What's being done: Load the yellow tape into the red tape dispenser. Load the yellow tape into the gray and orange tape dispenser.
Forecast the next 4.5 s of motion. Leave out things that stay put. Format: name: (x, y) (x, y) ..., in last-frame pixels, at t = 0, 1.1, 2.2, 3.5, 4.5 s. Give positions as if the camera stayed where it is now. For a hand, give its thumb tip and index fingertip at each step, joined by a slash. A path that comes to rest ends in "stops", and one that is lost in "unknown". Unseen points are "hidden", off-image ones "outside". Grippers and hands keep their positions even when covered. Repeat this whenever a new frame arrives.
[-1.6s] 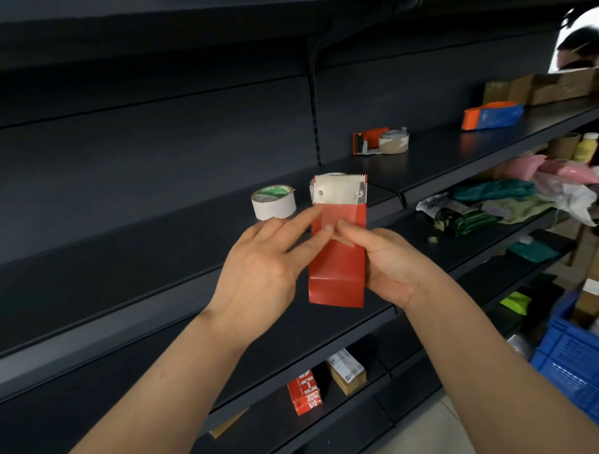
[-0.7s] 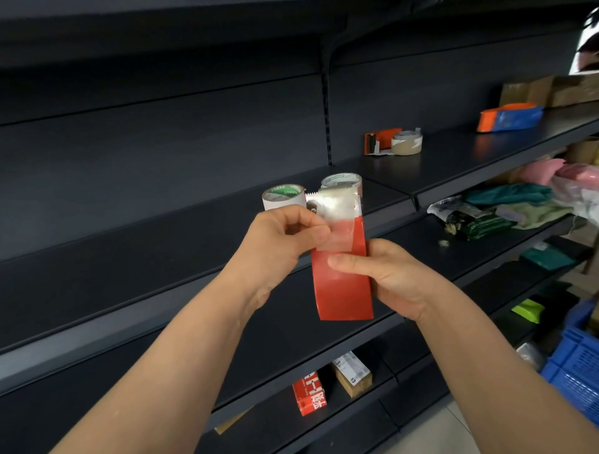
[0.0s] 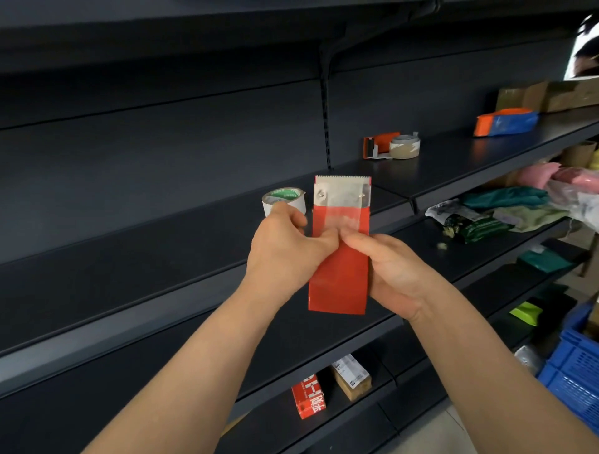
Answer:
red tape dispenser: (341, 246) (488, 179) (464, 135) stops
blue and orange tape dispenser: (506, 123) (506, 123) (506, 123) (525, 119) (442, 276)
left hand: (336, 225)/(310, 226) (446, 159)/(443, 155) (425, 100)/(428, 93) (503, 114)/(486, 122) (478, 293)/(426, 266)
right hand: (340, 232)/(322, 240) (463, 191)/(478, 182) (460, 139)/(457, 131) (552, 114)/(526, 116) (496, 325)/(443, 272)

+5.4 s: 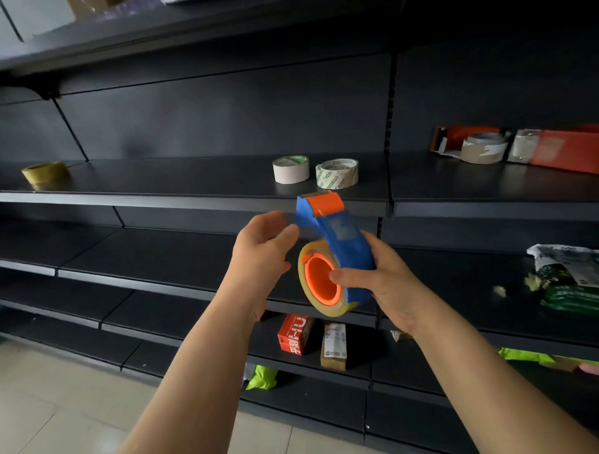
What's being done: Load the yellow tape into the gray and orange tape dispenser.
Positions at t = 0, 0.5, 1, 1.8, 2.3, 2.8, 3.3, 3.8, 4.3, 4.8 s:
blue and orange tape dispenser: (335, 253) outside outside outside stops
gray and orange tape dispenser: (459, 141) (459, 141) (459, 141) (458, 141) (444, 124) (476, 190) (425, 226) (373, 262) (343, 269) (325, 247)
nearly empty tan tape roll: (484, 149) (484, 149) (484, 149) (463, 150) (456, 143) (463, 212) (399, 237) (340, 276) (309, 286) (289, 265)
left hand: (292, 223)/(286, 207) (532, 154)/(533, 143) outside (426, 130)/(429, 118) (448, 130)/(446, 138) (457, 172)/(461, 188) (389, 226)/(393, 228) (340, 297)/(331, 263) (311, 306)/(300, 267) (283, 287)/(290, 262)
right hand: (326, 287)/(330, 237) (584, 162)/outside outside (471, 145)/(462, 141) (442, 169)/(447, 150) (478, 197)/(463, 195) (427, 239)/(426, 223) (353, 281)/(371, 254) (318, 290)/(338, 257) (340, 257)/(319, 255)

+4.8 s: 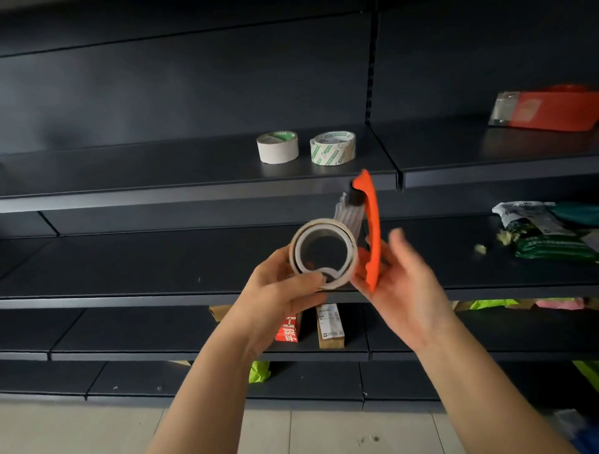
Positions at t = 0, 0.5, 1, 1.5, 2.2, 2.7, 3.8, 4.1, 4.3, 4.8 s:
gray and orange tape dispenser: (352, 228) (347, 209) (348, 214) (345, 218) (380, 183) (358, 97) outside outside outside outside
nearly empty tan tape roll: (324, 254) (326, 244) (338, 252) (338, 258) (314, 224) (239, 156) (210, 156) stops
left hand: (323, 280)/(318, 250) (325, 270)/(319, 244) (327, 250)/(324, 242) (325, 258)/(320, 235) (285, 226)/(302, 232) (228, 170)/(233, 172) outside outside outside outside
right hand: (384, 237)/(355, 238) (421, 215)/(368, 228) (345, 277)/(341, 238) (339, 278)/(344, 228) (389, 212)/(382, 189) (357, 133)/(342, 114) (6, 154)/outside outside outside outside

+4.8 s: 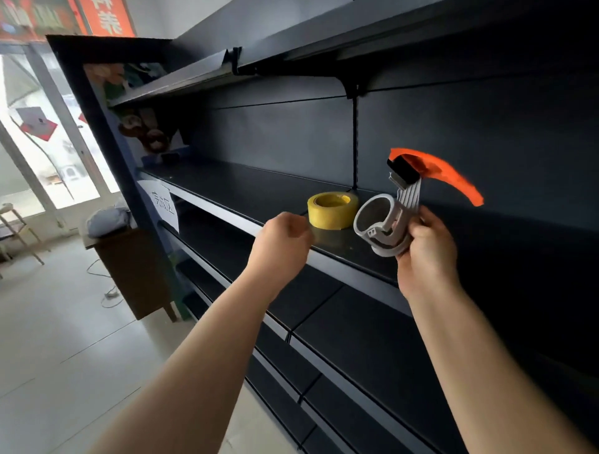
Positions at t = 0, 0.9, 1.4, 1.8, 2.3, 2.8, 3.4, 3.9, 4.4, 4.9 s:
gray and orange tape dispenser: (406, 198) (449, 215) outside hidden hidden hidden hidden hidden hidden hidden
yellow tape roll: (332, 210) (362, 206) (484, 304) outside hidden hidden hidden hidden hidden hidden
left hand: (308, 231)/(312, 228) (349, 212)/(358, 200) (459, 321)/(469, 308) outside unknown
right hand: (403, 220)/(398, 200) (444, 243)/(442, 217) outside unknown

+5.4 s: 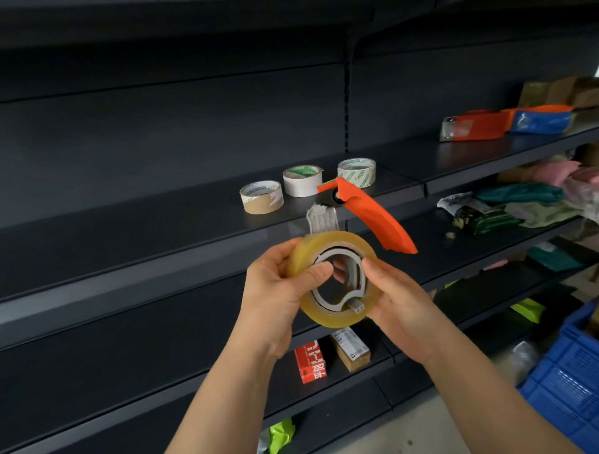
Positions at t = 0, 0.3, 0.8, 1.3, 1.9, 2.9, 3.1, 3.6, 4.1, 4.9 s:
gray and orange tape dispenser: (337, 227) (341, 229) (343, 233) (323, 225) (312, 215) (331, 209) (331, 224) (321, 218) (321, 216) (337, 212)
yellow tape roll: (333, 279) (329, 280) (320, 284) (318, 278) (324, 270) (328, 259) (310, 266) (313, 265) (313, 266) (321, 264)
left hand: (332, 270)/(318, 243) (336, 271)/(314, 240) (324, 281)/(309, 242) (331, 260)/(306, 248) (298, 238)/(304, 235) (326, 253)/(305, 239) (322, 257)/(308, 250) (281, 248)/(306, 248) (302, 261)/(301, 252) (305, 253)/(325, 256)
right hand: (359, 259)/(337, 255) (345, 279)/(335, 274) (348, 267)/(379, 208) (317, 307)/(328, 233) (330, 305)/(338, 227) (327, 286)/(344, 219) (309, 308)/(316, 237) (325, 294)/(318, 261) (344, 253)/(325, 244) (348, 254)/(339, 249)

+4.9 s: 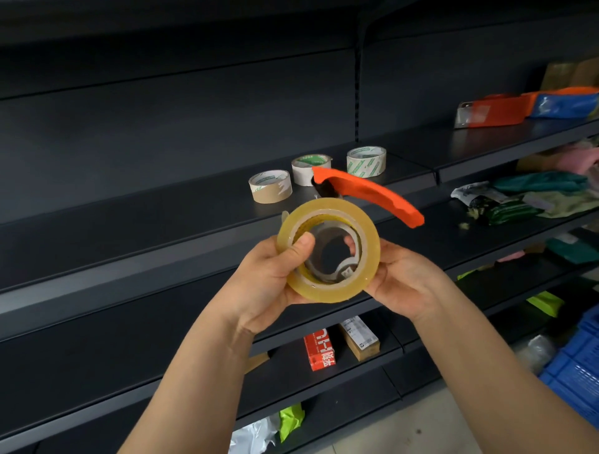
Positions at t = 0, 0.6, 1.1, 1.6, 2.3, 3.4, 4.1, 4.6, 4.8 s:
gray and orange tape dispenser: (344, 198) (391, 220) (372, 218) (349, 209) (359, 231) (348, 253) (369, 232) (368, 233) (357, 259)
yellow tape roll: (328, 250) (344, 235) (345, 256) (341, 258) (327, 272) (339, 310) (349, 289) (351, 295) (340, 327)
left hand: (312, 238)/(332, 242) (347, 274)/(351, 233) (354, 286)/(343, 240) (304, 238)/(323, 246) (297, 237)/(297, 241) (346, 275)/(293, 228) (339, 276)/(331, 227) (334, 245)/(330, 247) (324, 222)/(324, 226)
right hand: (356, 241)/(347, 235) (366, 257)/(348, 244) (380, 236)/(350, 234) (378, 246)/(350, 239) (372, 258)/(352, 243) (349, 297)/(339, 247) (359, 275)/(346, 254) (357, 282)/(340, 268) (343, 309)/(329, 289)

